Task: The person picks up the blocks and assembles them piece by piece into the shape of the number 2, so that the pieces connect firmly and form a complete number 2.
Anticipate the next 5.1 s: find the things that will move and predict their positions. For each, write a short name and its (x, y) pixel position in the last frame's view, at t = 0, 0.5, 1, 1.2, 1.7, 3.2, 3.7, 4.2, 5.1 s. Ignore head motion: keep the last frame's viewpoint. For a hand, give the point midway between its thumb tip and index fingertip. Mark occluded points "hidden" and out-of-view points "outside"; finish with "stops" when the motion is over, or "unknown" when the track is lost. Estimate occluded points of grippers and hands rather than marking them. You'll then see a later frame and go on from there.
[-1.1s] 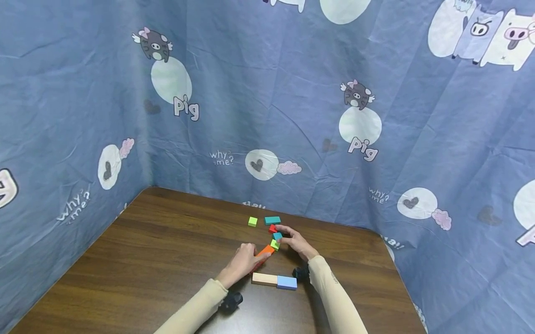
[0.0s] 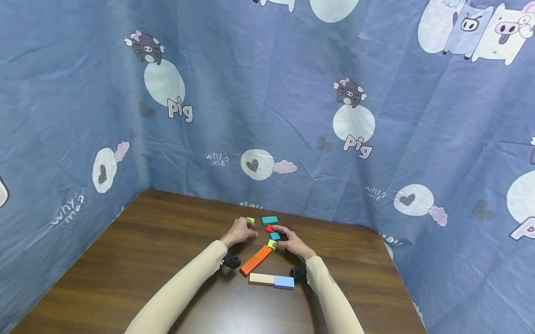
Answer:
teal rectangular block: (269, 220) (269, 220) (269, 220) (270, 219) (271, 219) (258, 221) (257, 224) stops
left hand: (249, 230) (253, 227) (257, 220) (259, 218) (260, 218) (248, 220) (247, 222) stops

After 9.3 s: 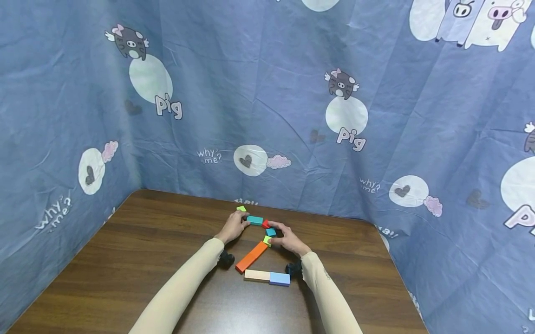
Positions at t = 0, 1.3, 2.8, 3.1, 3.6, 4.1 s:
left hand: (243, 218) (230, 214) (232, 210) (231, 211) stops

